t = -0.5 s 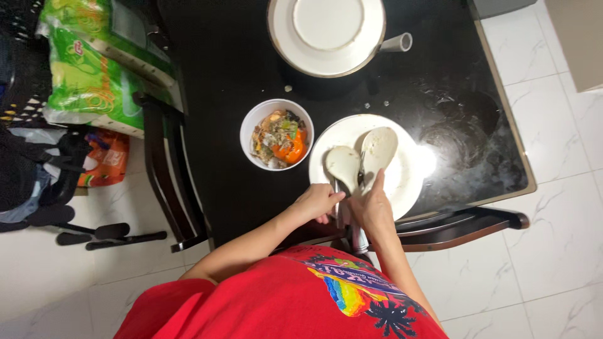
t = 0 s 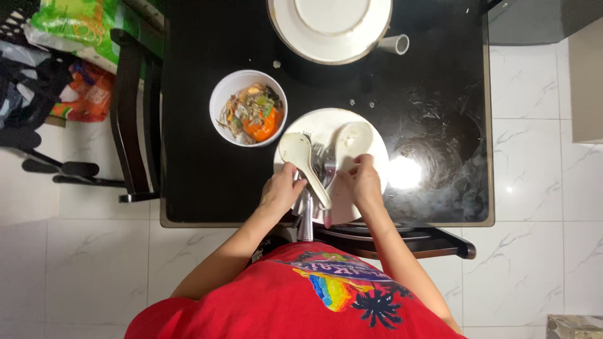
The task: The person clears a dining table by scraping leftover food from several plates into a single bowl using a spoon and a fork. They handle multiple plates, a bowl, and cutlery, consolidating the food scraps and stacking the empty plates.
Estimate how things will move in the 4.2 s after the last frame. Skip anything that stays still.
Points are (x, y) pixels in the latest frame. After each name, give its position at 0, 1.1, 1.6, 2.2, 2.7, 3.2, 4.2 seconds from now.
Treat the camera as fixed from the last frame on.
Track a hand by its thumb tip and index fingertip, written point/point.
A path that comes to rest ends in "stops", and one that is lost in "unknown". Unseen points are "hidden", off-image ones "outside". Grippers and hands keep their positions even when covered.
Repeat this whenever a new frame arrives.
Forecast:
white bowl of food scraps: (248, 108) (248, 108) (248, 108) (253, 108) (267, 99) (397, 163) (374, 173)
white rice paddle: (350, 153) (341, 142) stops
cream serving ladle: (301, 160) (281, 163) (310, 152) stops
left hand: (304, 180)/(293, 171) (293, 194)/(295, 176) (271, 150)/(271, 141) (251, 138)/(248, 131) (254, 138)/(264, 123) (359, 182)/(362, 182) (289, 160)/(279, 147)
right hand: (342, 174)/(357, 163) (435, 32)/(442, 27) (454, 39)/(457, 40) (270, 122)/(263, 118) (391, 173)/(396, 163) (430, 180)/(427, 171) (424, 155)/(394, 149)

